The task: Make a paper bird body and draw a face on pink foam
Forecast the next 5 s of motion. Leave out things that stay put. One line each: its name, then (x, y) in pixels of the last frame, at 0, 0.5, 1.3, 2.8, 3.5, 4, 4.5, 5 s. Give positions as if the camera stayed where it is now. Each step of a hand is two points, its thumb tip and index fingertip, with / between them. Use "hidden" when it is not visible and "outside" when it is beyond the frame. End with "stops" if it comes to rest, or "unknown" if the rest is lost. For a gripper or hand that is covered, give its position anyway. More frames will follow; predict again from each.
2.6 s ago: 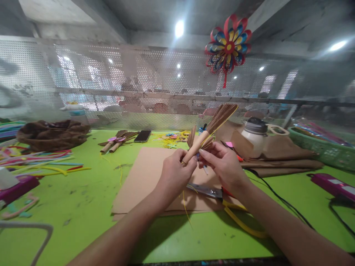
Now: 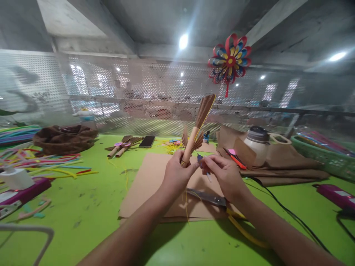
brown paper bird body: (194, 137) (198, 139) (180, 134) (196, 144) (199, 144) (198, 145) (196, 144) (193, 144)
left hand: (200, 163)/(191, 162) (204, 166)/(192, 166) (186, 154)/(181, 157) (201, 163)/(198, 169) (204, 164)/(198, 171) (203, 162)/(200, 170) (189, 152)/(200, 168) (193, 156)/(200, 169)
right hand: (204, 158)/(201, 165) (201, 162)/(200, 166) (212, 153)/(214, 153) (212, 155)/(204, 143) (207, 157)/(206, 153) (204, 158)/(204, 162) (204, 159)/(202, 166) (202, 161)/(199, 166)

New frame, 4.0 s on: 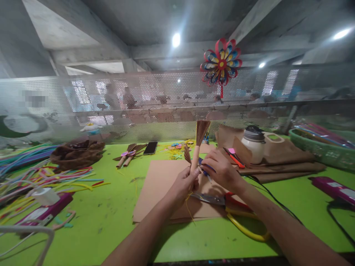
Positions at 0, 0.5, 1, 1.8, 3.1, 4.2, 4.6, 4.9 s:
brown paper bird body: (196, 153) (194, 153) (192, 152) (192, 152) (190, 150) (194, 152) stops
left hand: (201, 170)/(200, 175) (188, 162)/(200, 173) (192, 164)/(200, 174) (193, 164)/(202, 175) (190, 163)/(199, 170) (195, 171)/(200, 176) stops
right hand: (203, 165)/(203, 168) (202, 166)/(201, 172) (201, 168)/(199, 172) (202, 169)/(199, 171) (205, 166)/(204, 155) (199, 166)/(199, 168) stops

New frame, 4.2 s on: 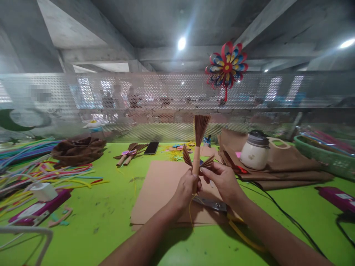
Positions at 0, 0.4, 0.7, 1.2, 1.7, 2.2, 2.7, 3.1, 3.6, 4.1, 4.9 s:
brown paper bird body: (197, 154) (197, 154) (197, 154) (195, 154) (195, 155) (185, 151) (188, 151) (187, 151) (179, 150) (180, 150) (187, 152)
left hand: (197, 174)/(202, 179) (197, 175)/(202, 179) (197, 175)/(201, 179) (195, 174)/(200, 179) (195, 176)/(201, 178) (187, 171)/(191, 170) (189, 171)/(193, 172) (188, 167)/(193, 170) (188, 164)/(186, 167) (192, 167)/(186, 169) (198, 173)/(189, 176)
right hand: (201, 169)/(201, 171) (202, 170)/(200, 171) (202, 169)/(201, 171) (201, 173)/(199, 175) (201, 173)/(200, 174) (205, 166)/(206, 176) (206, 166)/(205, 170) (207, 165)/(207, 173) (217, 157)/(217, 156) (217, 157)/(217, 155) (202, 172)/(201, 175)

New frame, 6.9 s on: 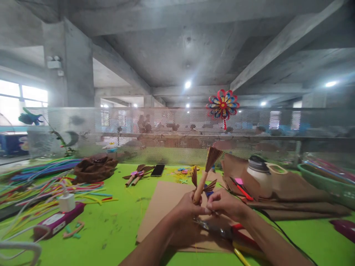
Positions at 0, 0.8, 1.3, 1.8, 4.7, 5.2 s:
brown paper bird body: (202, 181) (201, 180) (200, 179) (202, 176) (165, 185) (165, 185)
left hand: (210, 214)/(199, 203) (208, 212)/(197, 203) (208, 210)/(197, 205) (210, 206)/(201, 203) (158, 183)/(155, 190) (164, 191)/(162, 188)

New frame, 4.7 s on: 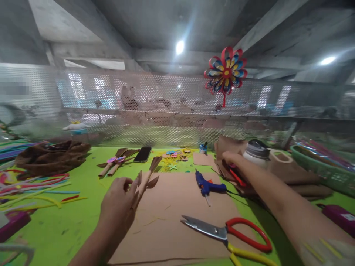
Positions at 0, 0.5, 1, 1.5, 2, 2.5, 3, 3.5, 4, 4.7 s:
pink foam piece: hidden hidden (213, 148) (204, 215) (193, 194) (191, 193) (178, 185) (176, 185) (169, 178) (159, 182)
scissors with red and yellow handles: (225, 235) (225, 235) (225, 235) (225, 235) (225, 235) (225, 235) (225, 235) (230, 242) (226, 227) (190, 218)
left hand: (137, 180)/(134, 187) (144, 190)/(142, 185) (151, 184)/(150, 186) (195, 189)/(189, 192) (189, 192)/(182, 186) (185, 192)/(182, 187) (174, 182)/(173, 183) (172, 181)/(171, 181) (168, 176)/(166, 175) (166, 178)/(164, 177)

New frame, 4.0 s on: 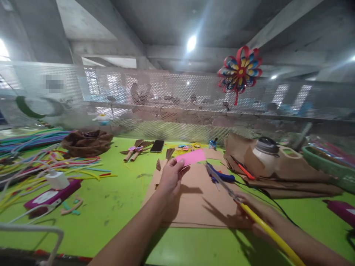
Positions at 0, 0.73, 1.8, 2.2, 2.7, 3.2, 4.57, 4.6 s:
pink foam piece: (191, 157) (191, 156) (192, 156) (193, 156) (193, 156) (194, 158) (195, 165) (195, 165)
scissors with red and yellow handles: (235, 198) (207, 190) (207, 191) (207, 191) (208, 191) (208, 191) (224, 182) (222, 181)
left hand: (185, 159)/(183, 158) (187, 158)/(184, 158) (187, 158)/(184, 159) (188, 158)/(184, 158) (188, 158)/(185, 159) (189, 159)/(186, 159) (197, 162)/(194, 164) (197, 161)/(194, 163)
right hand: (248, 225)/(230, 203) (200, 192)/(199, 188) (200, 191)/(199, 188) (200, 192)/(199, 188) (200, 192)/(199, 189) (200, 192)/(199, 191) (219, 189)/(217, 183) (216, 188)/(214, 183)

